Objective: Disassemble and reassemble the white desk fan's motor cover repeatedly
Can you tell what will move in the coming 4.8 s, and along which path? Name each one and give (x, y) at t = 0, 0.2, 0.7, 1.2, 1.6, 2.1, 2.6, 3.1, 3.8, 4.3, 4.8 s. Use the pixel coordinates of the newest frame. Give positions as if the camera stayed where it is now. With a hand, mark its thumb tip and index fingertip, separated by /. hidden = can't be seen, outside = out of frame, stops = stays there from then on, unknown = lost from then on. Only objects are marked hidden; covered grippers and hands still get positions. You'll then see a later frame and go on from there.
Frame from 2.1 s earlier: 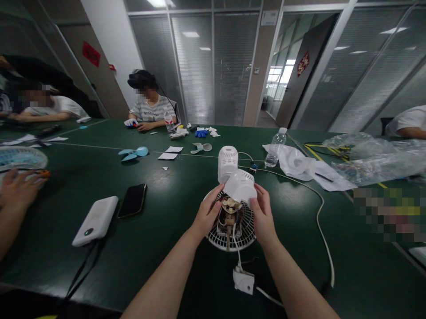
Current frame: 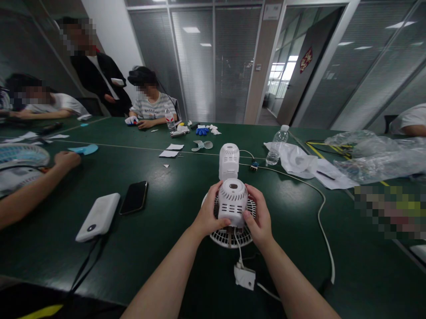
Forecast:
white vented motor cover with label: (232, 201) (232, 202) (233, 204) (233, 203) (232, 204) (234, 204) (234, 205) (235, 206) (232, 210) (233, 206) (242, 206)
left hand: (231, 223)/(221, 182) (232, 226)/(220, 183) (236, 230)/(223, 184) (235, 228)/(221, 183) (232, 226)/(220, 181) (235, 232)/(223, 186) (236, 233)/(224, 187) (238, 236)/(221, 186) (236, 232)/(217, 189) (237, 227)/(218, 188) (241, 232)/(233, 183)
right hand: (245, 210)/(246, 188) (244, 212)/(246, 189) (244, 212)/(246, 191) (243, 210)/(246, 189) (243, 217)/(246, 187) (239, 224)/(246, 190) (240, 224)/(247, 190) (242, 225)/(250, 192) (238, 228)/(246, 193) (238, 223)/(243, 189) (247, 228)/(256, 187)

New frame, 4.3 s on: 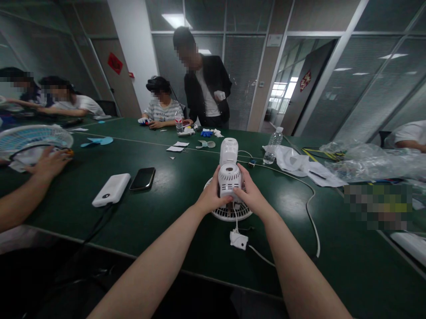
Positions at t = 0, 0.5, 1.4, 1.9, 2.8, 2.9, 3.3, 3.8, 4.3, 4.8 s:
white vented motor cover with label: (230, 179) (237, 180) (234, 184) (235, 184) (232, 184) (232, 185) (238, 183) stops
left hand: (232, 198)/(218, 166) (235, 200)/(230, 163) (230, 205)/(225, 167) (226, 205)/(224, 168) (220, 204)/(225, 177) (219, 201)/(223, 179) (219, 193)/(224, 184) (224, 189)/(226, 179) (224, 190)/(225, 184) (230, 196)/(227, 176)
right hand: (233, 188)/(239, 164) (240, 196)/(250, 166) (237, 201)/(246, 174) (240, 201)/(245, 174) (250, 202)/(246, 174) (251, 197)/(246, 175) (246, 194)/(250, 173) (243, 195)/(251, 175) (245, 193)/(256, 170) (245, 195)/(251, 172)

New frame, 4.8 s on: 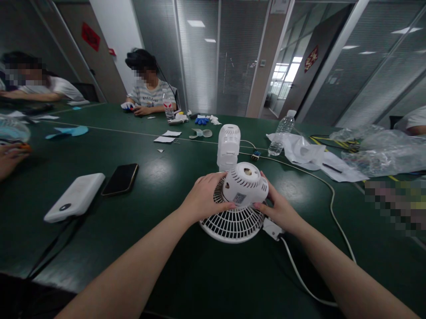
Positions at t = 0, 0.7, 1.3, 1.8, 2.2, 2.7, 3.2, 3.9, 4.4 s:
white vented motor cover with label: (246, 185) (244, 188) (233, 197) (235, 195) (244, 191) (244, 188) (243, 188) (240, 189) (238, 189)
left hand: (234, 205)/(229, 177) (227, 202)/(231, 178) (215, 184)/(223, 179) (213, 190)/(223, 183) (226, 208)/(231, 179) (231, 205)/(229, 179) (232, 210)/(230, 179) (230, 210)/(230, 179) (225, 209)/(228, 177)
right hand: (254, 202)/(261, 170) (252, 210)/(256, 183) (253, 223)/(246, 215) (256, 210)/(252, 199) (257, 209)/(262, 178) (250, 208)/(260, 172) (247, 210)/(264, 171) (249, 212)/(261, 170) (247, 213)/(252, 175)

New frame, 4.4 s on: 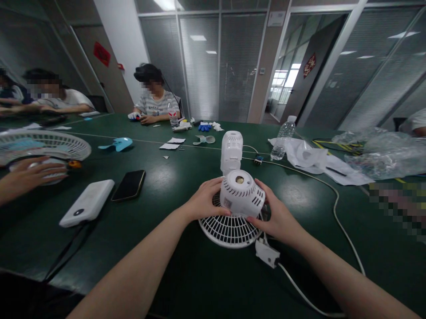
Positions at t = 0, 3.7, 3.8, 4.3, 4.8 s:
white vented motor cover with label: (242, 193) (307, 174) stops
white fan grille with motor and cord: (232, 214) hidden (280, 216) (224, 204) (225, 202)
left hand: (229, 214)/(232, 182) (211, 191)/(214, 187) (214, 194)/(216, 186) (214, 187)/(214, 173) (214, 187)/(215, 173)

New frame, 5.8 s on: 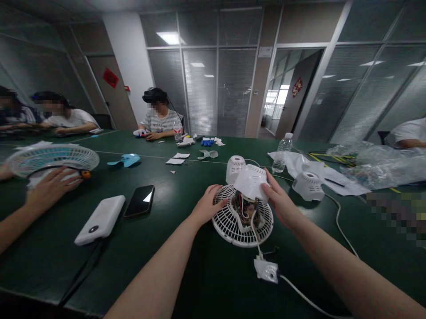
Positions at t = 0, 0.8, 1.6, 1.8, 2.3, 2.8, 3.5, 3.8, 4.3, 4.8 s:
white fan grille with motor and cord: (243, 214) (257, 220) stops
white vented motor cover: (252, 183) (252, 198) (256, 202) stops
left hand: (227, 199)/(223, 186) (247, 224)/(236, 183) (249, 240)/(238, 185) (250, 238)/(239, 184) (250, 238)/(239, 184) (251, 238)/(241, 184) (248, 238)/(240, 186) (248, 238)/(239, 186) (251, 234)/(244, 186) (249, 232)/(242, 185)
right hand: (262, 183)/(266, 169) (257, 216)/(264, 179) (257, 221)/(273, 186) (255, 224)/(273, 188) (258, 224)/(272, 193) unknown

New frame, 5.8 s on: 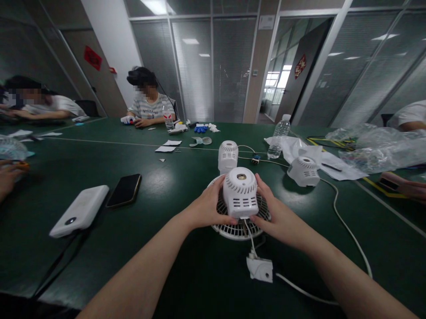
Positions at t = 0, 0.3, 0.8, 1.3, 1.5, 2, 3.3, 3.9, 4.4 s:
white fan grille with motor and cord: (240, 209) (240, 209) (240, 209) (240, 208) (239, 208) (239, 208) (232, 212) stops
white vented motor cover: (240, 192) (241, 192) (241, 193) (242, 193) (243, 193) (251, 187) (243, 189) stops
right hand: (252, 216)/(257, 173) (256, 212)/(260, 174) (256, 214)/(260, 174) (263, 214)/(259, 173) (266, 210)/(262, 171) (257, 207)/(264, 179) (253, 207)/(253, 179) (253, 211)/(254, 187) (253, 213)/(257, 176)

